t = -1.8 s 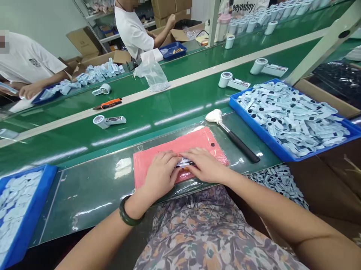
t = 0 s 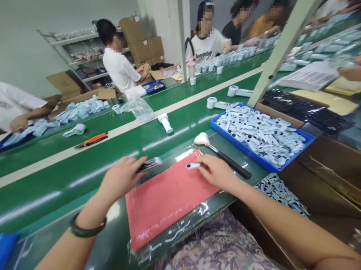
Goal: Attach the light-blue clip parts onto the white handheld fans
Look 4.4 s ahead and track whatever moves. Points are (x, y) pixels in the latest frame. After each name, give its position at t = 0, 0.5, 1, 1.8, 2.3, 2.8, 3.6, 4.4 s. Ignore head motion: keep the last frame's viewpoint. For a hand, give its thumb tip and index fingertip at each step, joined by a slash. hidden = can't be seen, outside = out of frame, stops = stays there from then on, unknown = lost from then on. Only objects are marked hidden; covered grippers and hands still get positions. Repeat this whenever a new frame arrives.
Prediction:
white handheld fan: (165, 123) (165, 123) (165, 123) (165, 123) (165, 123) (178, 119) (198, 112) (198, 112)
white handheld fan: (147, 166) (168, 194) (172, 189) (182, 195) (177, 186) (158, 122) (177, 125) (177, 125)
light-blue clip part: (193, 166) (176, 180) (177, 181) (183, 189) hidden hidden hidden hidden
left hand: (143, 172)/(147, 159) (174, 188)/(173, 178) (173, 184)/(176, 183) (180, 199)/(181, 191) (169, 189)/(174, 185) (154, 130)/(163, 127) (165, 189)/(172, 176) (167, 191)/(171, 177)
right hand: (198, 168)/(193, 168) (181, 180)/(176, 180) (182, 179)/(180, 181) (184, 195)/(175, 187) (182, 176)/(173, 165) unknown

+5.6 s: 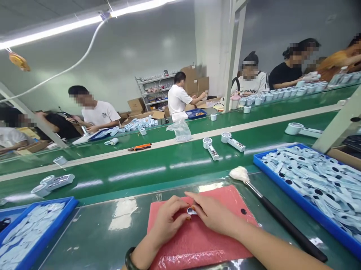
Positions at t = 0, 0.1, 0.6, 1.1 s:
left hand: (189, 215)/(190, 210) (190, 216)/(191, 210) (189, 216)/(192, 213) (184, 209)/(187, 206)
right hand: (193, 206)/(184, 194) (192, 206)/(183, 195) (193, 210)/(182, 196) (194, 207)/(189, 205)

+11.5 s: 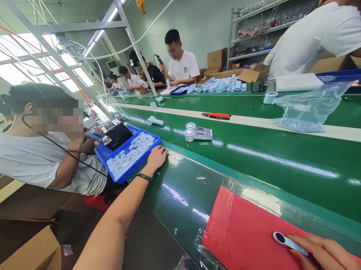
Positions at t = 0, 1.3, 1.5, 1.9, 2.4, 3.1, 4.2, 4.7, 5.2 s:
white handheld fan: (198, 137) (208, 136) (227, 154) (281, 245) (283, 252) outside (276, 242) (278, 249) outside
light-blue clip part: hidden hidden (308, 242) (312, 253) (292, 252) outside (281, 236) (281, 239) (285, 254)
left hand: (166, 150)/(165, 147) (203, 142)/(204, 135) (219, 158)/(222, 151) (269, 247)/(277, 235) (284, 252)/(287, 254) outside (281, 245)/(282, 239) (284, 250)/(286, 244) (288, 264)/(289, 258)

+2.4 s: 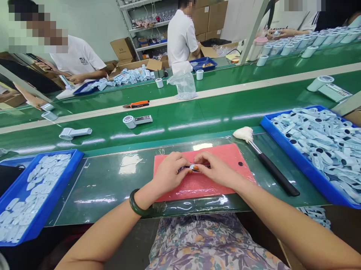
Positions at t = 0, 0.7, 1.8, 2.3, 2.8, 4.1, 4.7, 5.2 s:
white handheld fan: (188, 170) (194, 177) (184, 167) (184, 169) (187, 173) (209, 138) (219, 108) (219, 108)
white handheld fan: (137, 120) (137, 120) (137, 120) (137, 120) (137, 120) (137, 120) (169, 113) (183, 148)
light-blue clip part: (193, 167) (197, 174) (189, 163) (188, 164) (190, 170) hidden hidden hidden
left hand: (189, 169)/(191, 169) (190, 181)/(193, 176) (189, 167)/(189, 164) (189, 168)/(190, 165) (190, 173)/(190, 170) (195, 136)/(199, 136) (177, 114)/(173, 111) (178, 150)/(181, 143)
right hand: (196, 166)/(194, 164) (195, 180)/(188, 172) (195, 163)/(191, 167) (195, 163)/(190, 166) (195, 168)/(191, 168) (253, 149)/(247, 137) (279, 119)/(283, 122) (218, 166)/(218, 160)

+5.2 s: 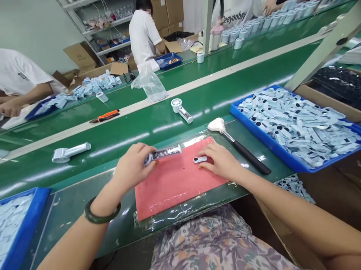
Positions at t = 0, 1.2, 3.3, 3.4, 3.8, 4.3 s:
white handheld fan: (162, 154) (176, 180) (157, 114) stops
white handheld fan: (71, 152) (71, 152) hidden (96, 149) (155, 162) (177, 175)
light-blue clip part: (200, 159) (177, 176) hidden hidden hidden hidden
left hand: (153, 160)/(156, 152) (174, 186)/(173, 177) unknown
right hand: (198, 164)/(197, 158) (181, 184)/(172, 170) (288, 116)/(284, 119) unknown

